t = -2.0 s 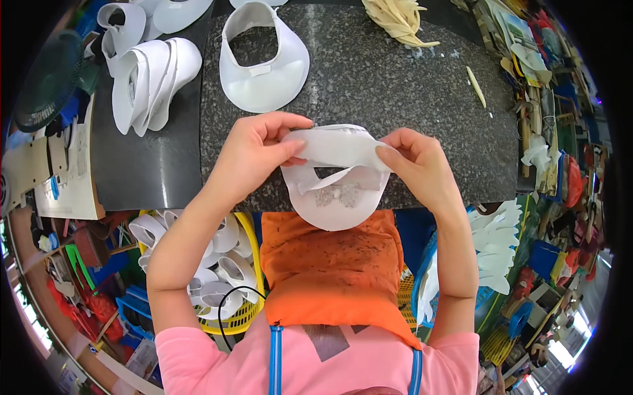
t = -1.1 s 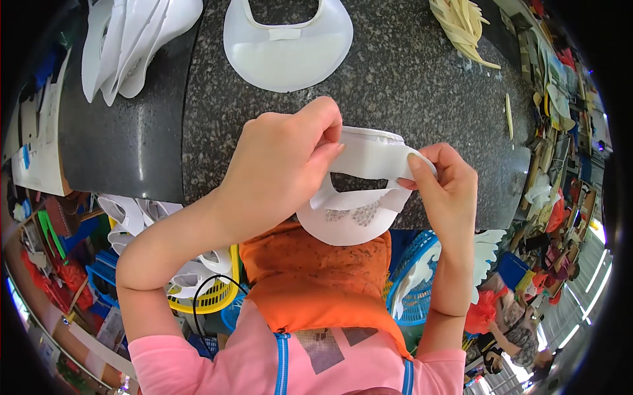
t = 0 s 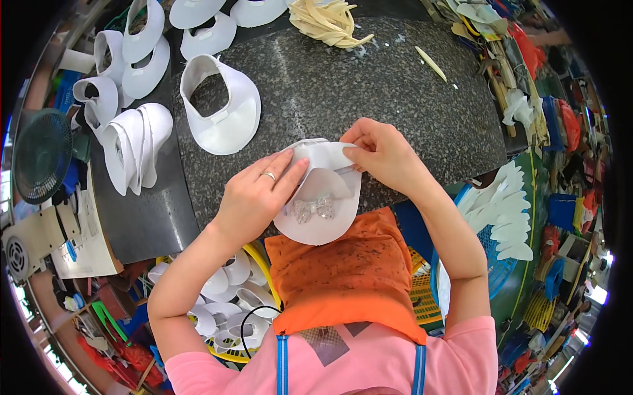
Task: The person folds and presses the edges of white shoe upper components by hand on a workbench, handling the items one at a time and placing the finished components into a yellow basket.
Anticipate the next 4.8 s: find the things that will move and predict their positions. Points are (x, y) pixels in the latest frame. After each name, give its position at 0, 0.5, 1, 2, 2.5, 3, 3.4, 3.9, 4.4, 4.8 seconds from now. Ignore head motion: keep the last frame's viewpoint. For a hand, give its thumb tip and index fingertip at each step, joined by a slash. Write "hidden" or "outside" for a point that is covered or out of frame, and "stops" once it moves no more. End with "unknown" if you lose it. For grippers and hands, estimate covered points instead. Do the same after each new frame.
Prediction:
white shoe upper with rhinestone bow: (318, 190) (317, 183) (310, 188) (321, 201) (363, 176) (348, 160) (284, 145) (312, 169) (241, 168) (311, 156)
left hand: (287, 185)/(302, 161) (286, 177)/(298, 150) (290, 146)/(292, 133) (302, 189)/(307, 183) (331, 170)/(329, 155) (303, 219)/(314, 166) (320, 194)/(310, 159) (305, 204)/(298, 170) (300, 216)/(278, 196) (346, 202)/(333, 175)
right hand: (347, 152)/(345, 143) (352, 153)/(351, 137) (318, 146)/(312, 135) (350, 186)/(336, 179) (397, 187)/(394, 177) (364, 57)/(358, 49) (338, 131)/(334, 117) (336, 114)/(341, 142) (350, 31)/(353, 39) (320, 26)/(325, 25)

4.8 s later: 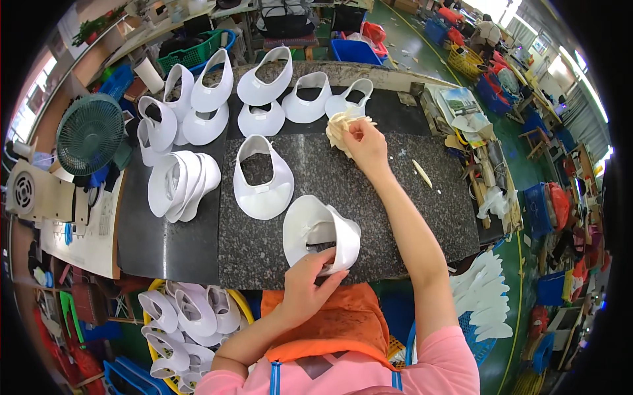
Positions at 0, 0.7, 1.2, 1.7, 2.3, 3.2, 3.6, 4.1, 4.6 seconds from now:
white shoe upper with rhinestone bow: (321, 235) (324, 240) (337, 223) (339, 227) (337, 227) (358, 224) stops
thin beige strip: hidden hidden (332, 251) (333, 253) (331, 254) (346, 247) (361, 244) (359, 246) (355, 243)
left hand: (341, 273)/(335, 251) (335, 282)/(336, 268) (337, 278)/(339, 256) (336, 290)/(340, 267) (337, 289)/(340, 270) (347, 280)/(346, 266) (346, 278)/(347, 260) (344, 277)/(345, 259) (349, 277)/(347, 268)
right hand: (345, 134)/(349, 134) (373, 120)/(370, 114) (343, 254)/(342, 248) (345, 252)/(343, 250) (342, 251)/(341, 249) (357, 251)/(357, 246) (370, 246)/(375, 243) (373, 243)/(375, 243) (375, 248)/(375, 239)

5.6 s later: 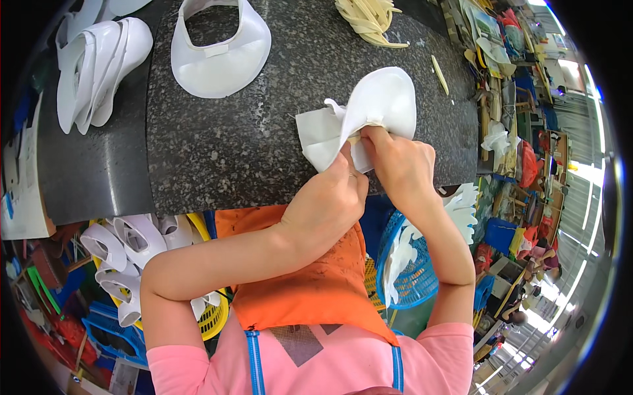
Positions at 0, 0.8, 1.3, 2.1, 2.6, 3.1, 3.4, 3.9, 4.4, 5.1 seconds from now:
white shoe upper with rhinestone bow: (361, 118) (360, 116) (340, 112) (354, 131) (361, 134) (324, 130) (314, 144) (272, 133) (259, 144) (274, 134)
left hand: (339, 186)/(338, 174) (343, 185)/(345, 168) (322, 191)/(332, 168) (318, 187)/(325, 168) (275, 192)/(299, 169) (257, 189)/(275, 164) (249, 197)/(274, 170) (234, 203)/(254, 168) (234, 207)/(241, 182) (256, 196)/(265, 176)
right hand: (369, 143)/(369, 138) (383, 176)/(368, 140) (334, 155)/(330, 138) (352, 173)/(345, 156) (336, 184)/(332, 163) (328, 184)/(319, 165) (308, 186)/(309, 169) (286, 167)/(285, 158) (286, 182)/(279, 170) (289, 176)/(297, 169)

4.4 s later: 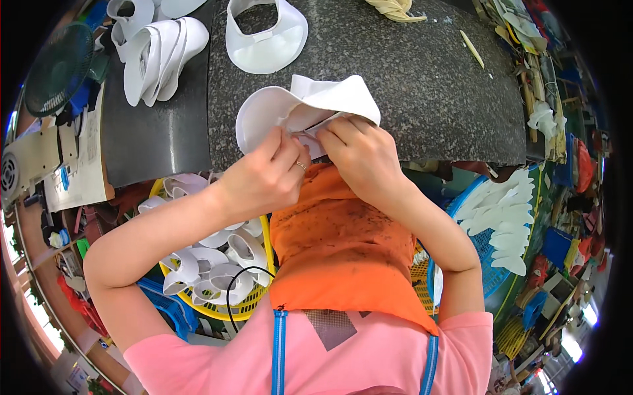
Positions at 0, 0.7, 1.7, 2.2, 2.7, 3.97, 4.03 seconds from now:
white shoe upper with rhinestone bow: (307, 114) (318, 103) (361, 108) (370, 112) (373, 116) (374, 98) (371, 96)
left hand: (284, 171)/(291, 147) (305, 161)/(313, 142) (319, 154)/(341, 137) (332, 146)/(350, 128) (317, 119)/(343, 110) (308, 126)/(323, 110) (307, 129)/(319, 116)
right hand: (333, 149)/(326, 138) (334, 141)/(340, 133) (367, 129)/(383, 123) (381, 147)/(382, 141) (365, 176)/(370, 152) (360, 133)/(359, 122) (350, 125)/(349, 119)

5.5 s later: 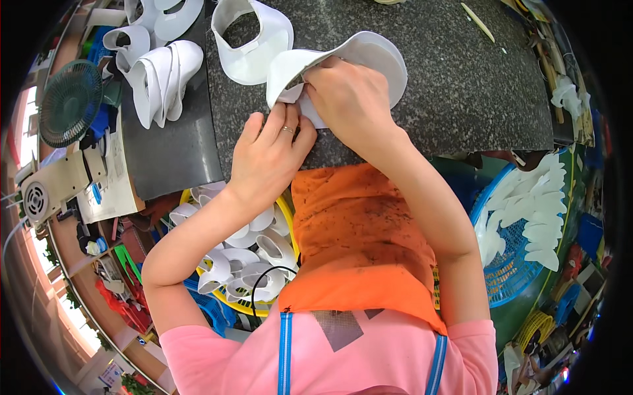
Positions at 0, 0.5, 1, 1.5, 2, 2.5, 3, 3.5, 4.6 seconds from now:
white shoe upper with rhinestone bow: (336, 74) (332, 100) (338, 79) (320, 87) (325, 88) (335, 93) (343, 82) (338, 87) (340, 76)
left hand: (295, 140)/(299, 121) (288, 144)/(297, 130) (281, 127)/(289, 113) (273, 121)/(276, 108) (278, 142)/(280, 116) (287, 138)/(299, 110) (316, 131)/(325, 113) (299, 142)/(308, 120) (302, 151)/(309, 132)
right hand: (314, 91)/(316, 88) (306, 123)/(303, 113) (305, 123)/(303, 112) (305, 119)/(305, 109) (314, 125)/(309, 115) (347, 133)/(332, 113) (376, 135)/(360, 114) (351, 140)/(331, 115) (342, 131)/(347, 127)

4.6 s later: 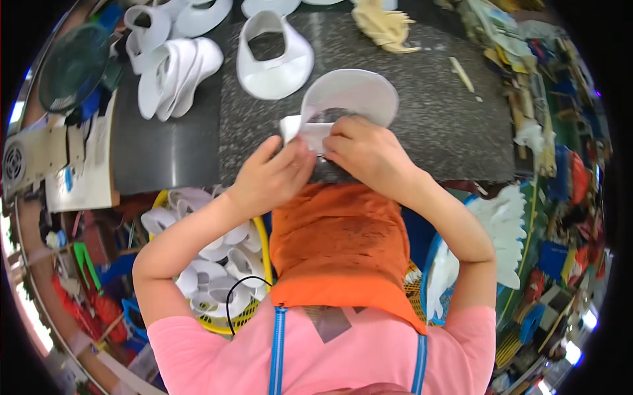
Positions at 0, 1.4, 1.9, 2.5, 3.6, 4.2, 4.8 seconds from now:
white shoe upper with rhinestone bow: (338, 111) (330, 125) (344, 126) (354, 87) (340, 99) (350, 106) (344, 104)
left hand: (294, 171)/(304, 155) (288, 178)/(298, 161) (298, 165)/(306, 154) (352, 150)/(351, 131) (355, 143)/(353, 114) (341, 137)/(345, 124) (336, 133)/(339, 125)
right hand: (333, 158)/(337, 155) (336, 171)/(332, 162) (350, 185)/(340, 169) (377, 138)/(374, 122) (375, 131)/(368, 120) (376, 132)/(370, 125) (368, 134)/(365, 128)

